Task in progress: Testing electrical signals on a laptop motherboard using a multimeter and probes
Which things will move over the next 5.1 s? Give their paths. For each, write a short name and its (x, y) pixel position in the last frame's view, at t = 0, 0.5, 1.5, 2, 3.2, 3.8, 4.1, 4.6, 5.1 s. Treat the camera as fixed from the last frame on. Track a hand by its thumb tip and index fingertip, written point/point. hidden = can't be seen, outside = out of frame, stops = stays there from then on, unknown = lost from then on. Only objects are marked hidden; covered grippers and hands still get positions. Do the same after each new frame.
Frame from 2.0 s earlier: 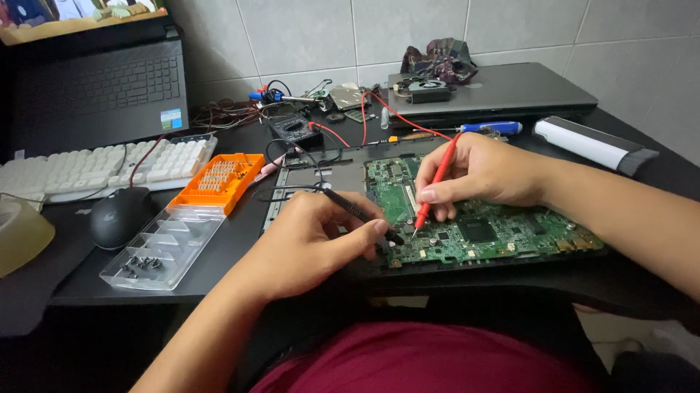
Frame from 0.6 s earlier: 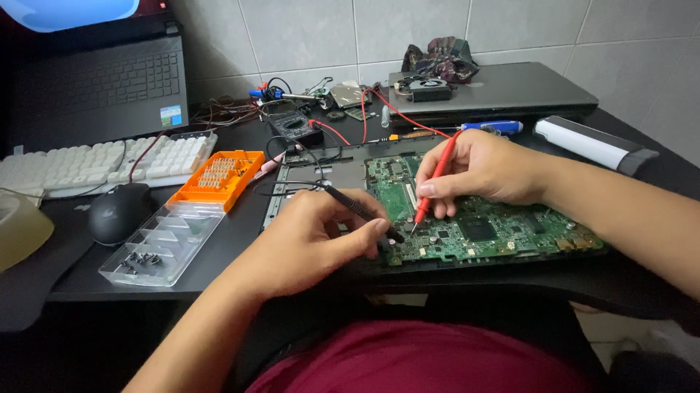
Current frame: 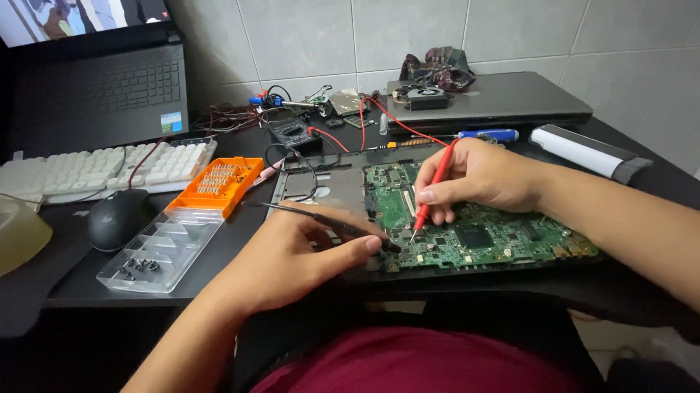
right hand: (419, 202)/(421, 207) (420, 207)/(423, 213) (422, 215)/(418, 219) stops

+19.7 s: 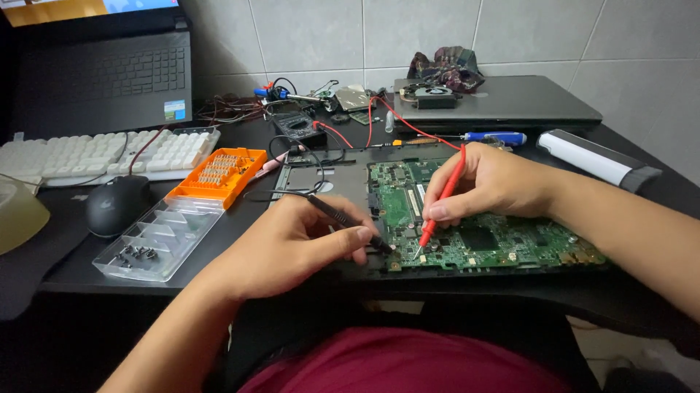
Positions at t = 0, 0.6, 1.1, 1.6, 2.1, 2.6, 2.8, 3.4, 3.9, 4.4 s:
right hand: (431, 217)/(428, 222) (430, 214)/(425, 220) (430, 218)/(424, 223) (431, 220)/(424, 223) (428, 218)/(424, 224) (429, 220)/(425, 224) (428, 220)/(424, 224) (428, 219)/(425, 224) (425, 213)/(417, 217) (423, 208)/(415, 216)

